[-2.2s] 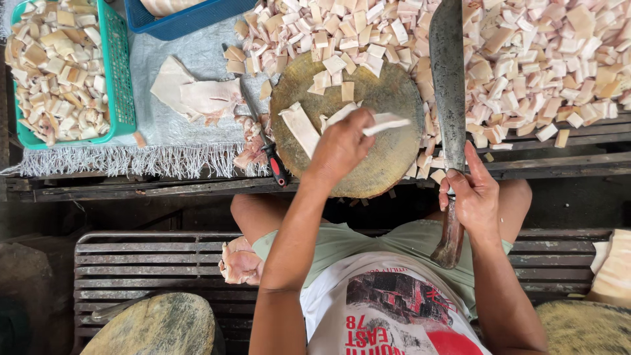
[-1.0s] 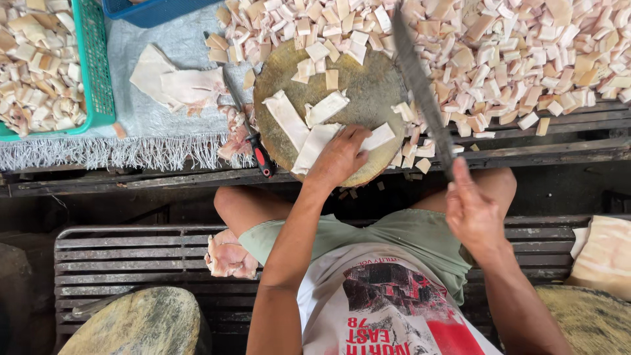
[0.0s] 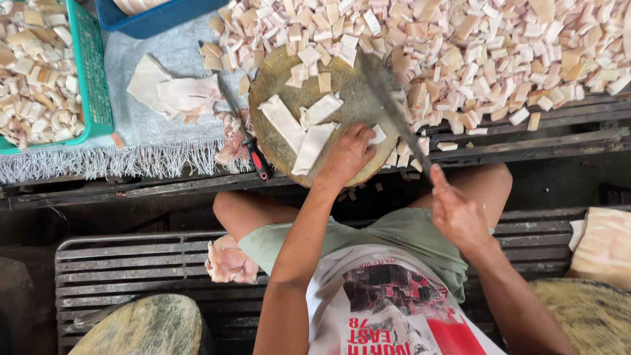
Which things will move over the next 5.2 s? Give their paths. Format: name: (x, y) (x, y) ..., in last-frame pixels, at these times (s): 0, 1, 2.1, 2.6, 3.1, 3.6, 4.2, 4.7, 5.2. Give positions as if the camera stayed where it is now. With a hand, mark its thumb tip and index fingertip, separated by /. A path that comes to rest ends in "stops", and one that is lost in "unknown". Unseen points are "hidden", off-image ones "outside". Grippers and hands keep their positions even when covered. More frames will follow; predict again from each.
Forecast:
large cleaver with wooden handle: (404, 133) (403, 155) (405, 135) (397, 148) (388, 154) (384, 177) (466, 122) (420, 129) (407, 130)
short ragged pork skin strip: (321, 110) (329, 114) (377, 144) (379, 147) (371, 151) (371, 151) hidden hidden hidden
smooth pork skin strip: (313, 148) (313, 148) (313, 148) (313, 148) (317, 139) (292, 132) (370, 151) (364, 153) (367, 147)
left hand: (374, 151)/(371, 139) (328, 118)/(322, 111) (372, 160)/(363, 147) (378, 158)/(371, 147) (343, 159)/(328, 144) (290, 148)/(293, 142) (356, 174)/(359, 150) (347, 172)/(349, 156) (352, 169)/(354, 157)
right hand: (436, 200)/(436, 171) (441, 213)/(438, 182) (436, 199)/(435, 167) (432, 206)/(430, 175) (427, 217)/(423, 187) (437, 232)/(430, 200) (478, 195)/(492, 167) (454, 201)/(456, 171) (442, 202)/(443, 174)

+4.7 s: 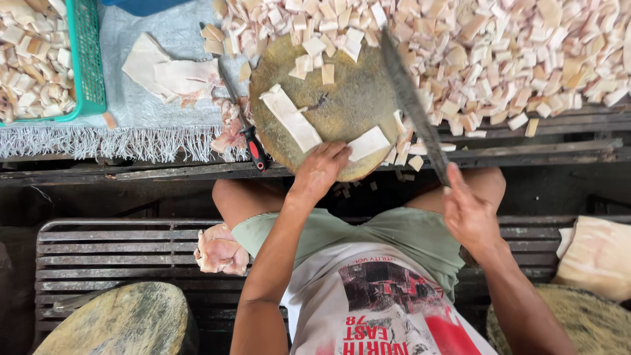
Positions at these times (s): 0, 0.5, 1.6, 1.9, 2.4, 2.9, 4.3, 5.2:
large cleaver with wooden handle: (422, 123) (409, 124) (406, 134) (375, 176) (419, 131) (475, 121) (403, 130) (363, 148)
wide pork skin strip: (291, 117) (291, 117) (291, 117) (291, 117) (334, 131) (372, 155) (344, 167) (343, 159)
left hand: (347, 164)/(349, 149) (351, 161)/(354, 150) (353, 154)/(347, 145) (287, 127)/(259, 123) (328, 152)/(320, 122) (353, 172)/(355, 141) (321, 191)/(332, 174) (338, 175)/(341, 162)
right hand: (451, 196)/(456, 166) (440, 197)/(443, 168) (437, 205)/(441, 175) (432, 233)/(425, 204) (445, 191)/(449, 163) (460, 203)/(475, 194) (436, 208)/(444, 180) (411, 212)/(404, 185)

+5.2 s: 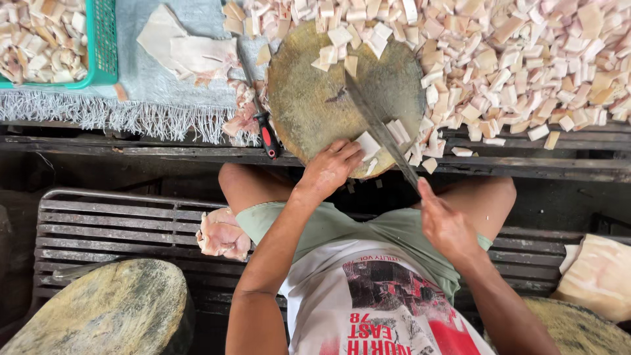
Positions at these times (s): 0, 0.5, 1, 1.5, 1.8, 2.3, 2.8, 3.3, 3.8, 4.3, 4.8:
large cleaver with wooden handle: (385, 138) (381, 145) (378, 177) (398, 74) (350, 93) (363, 110) (351, 103) (393, 110) (392, 97) (363, 109) (545, 95)
pinkish pork skin slab: (204, 55) (204, 55) (204, 55) (204, 55) (204, 55) (221, 47) (231, 38) (337, 95) (351, 98) (348, 107) (353, 105)
left hand: (356, 163)/(361, 149) (361, 166)/(360, 152) (336, 175)/(327, 169) (323, 134)/(315, 121) (217, 66)/(202, 46) (198, 48)/(195, 26) (216, 20)/(210, 8) (333, 93)/(330, 83) (349, 110)/(332, 101) (343, 110)/(324, 106) (345, 109)/(328, 106)
right hand: (426, 208)/(424, 180) (421, 211)/(418, 182) (431, 222)/(427, 194) (407, 126)/(413, 93) (362, 125)/(368, 102) (373, 155)/(367, 153) (358, 145)/(359, 146) (398, 142)/(392, 145) (410, 164)/(418, 131) (396, 178)/(395, 147) (453, 170)/(489, 156)

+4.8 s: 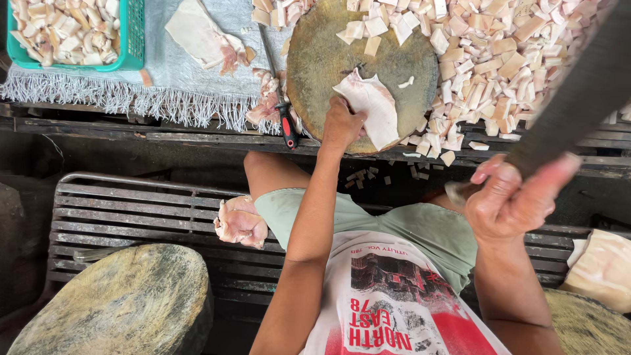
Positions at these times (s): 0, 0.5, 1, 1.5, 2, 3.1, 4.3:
large cleaver with wooden handle: (572, 99) (391, 108) (394, 103) (395, 125) (427, 141) (451, 132) (414, 121)
pinkish pork skin slab: (372, 106) (383, 112) (383, 122) (377, 128) (326, 69) (339, 83) (339, 83)
pinkish pork skin strip: hidden hidden hidden hidden (400, 102) (395, 123) (396, 126)
left hand: (365, 110)/(348, 107) (376, 103)/(356, 87) (363, 117)/(360, 109) (360, 116)/(355, 109) (386, 97)/(375, 53) (376, 142)/(387, 113) (368, 142)/(374, 129)
right hand: (477, 168)/(517, 154) (418, 181)/(420, 150) (412, 156)/(417, 122) (427, 188)/(426, 156) (431, 177)/(438, 151) (452, 188)/(465, 156) (446, 193)/(446, 162)

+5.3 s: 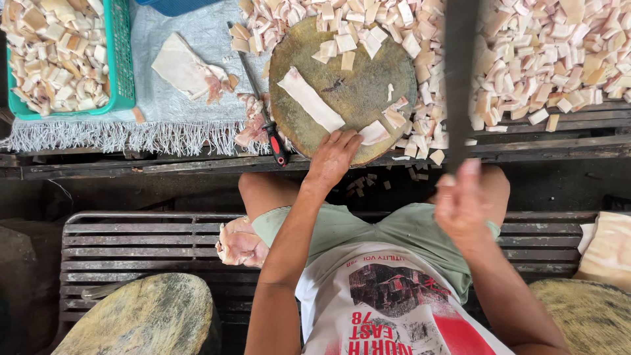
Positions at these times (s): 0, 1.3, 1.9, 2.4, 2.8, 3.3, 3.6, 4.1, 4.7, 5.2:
large cleaver with wooden handle: (459, 94) (389, 132) (400, 122) (389, 152) (384, 146) (408, 136) (409, 129) (378, 129) (372, 128) (404, 113)
pinkish pork skin slab: (311, 100) (311, 100) (311, 100) (321, 106) (320, 120) (339, 143) (345, 140) (345, 144) (347, 147) (352, 148)
left hand: (351, 150)/(358, 137) (358, 146)/(355, 139) (327, 123)/(329, 105) (307, 96)/(297, 80) (310, 116)/(308, 104) (332, 150)/(317, 131) (329, 167)/(320, 139) (325, 170)/(325, 147) (334, 166)/(329, 145) (338, 167)/(334, 147)
right hand: (447, 180)/(471, 156) (423, 194)/(420, 163) (428, 192)/(432, 160) (417, 194)/(418, 165) (414, 182)/(415, 153) (424, 178)/(431, 147) (428, 177)/(431, 147) (425, 189)/(422, 161) (415, 188)/(412, 161) (419, 188)/(425, 171)

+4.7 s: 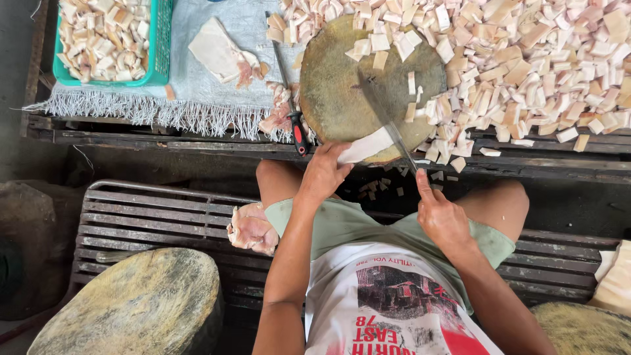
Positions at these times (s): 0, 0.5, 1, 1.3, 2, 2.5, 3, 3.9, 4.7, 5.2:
large cleaver with wooden handle: (392, 133) (426, 121) (455, 110) (430, 120) (500, 107) (494, 115) (444, 103) (381, 147) (477, 98) (356, 77)
pinkish pork skin slab: (366, 146) (371, 148) (373, 147) (373, 148) (381, 143) (377, 148) (375, 145) (372, 155) hidden hidden
left hand: (350, 166)/(348, 145) (354, 167)/(353, 148) (359, 165)/(357, 145) (362, 166)/(360, 146) (373, 158)/(371, 140) (364, 168)/(363, 146) (360, 161)/(365, 149) (360, 160)/(362, 153) (376, 158)/(376, 146) (337, 106)/(330, 89)
right hand: (429, 198)/(429, 169) (433, 197)/(442, 179) (448, 195)/(467, 172) (451, 198)/(459, 166) (459, 200)/(482, 180) (474, 197)/(494, 173) (461, 198)/(473, 168) (421, 208)/(418, 176) (474, 149)/(487, 120) (363, 109)/(366, 86)

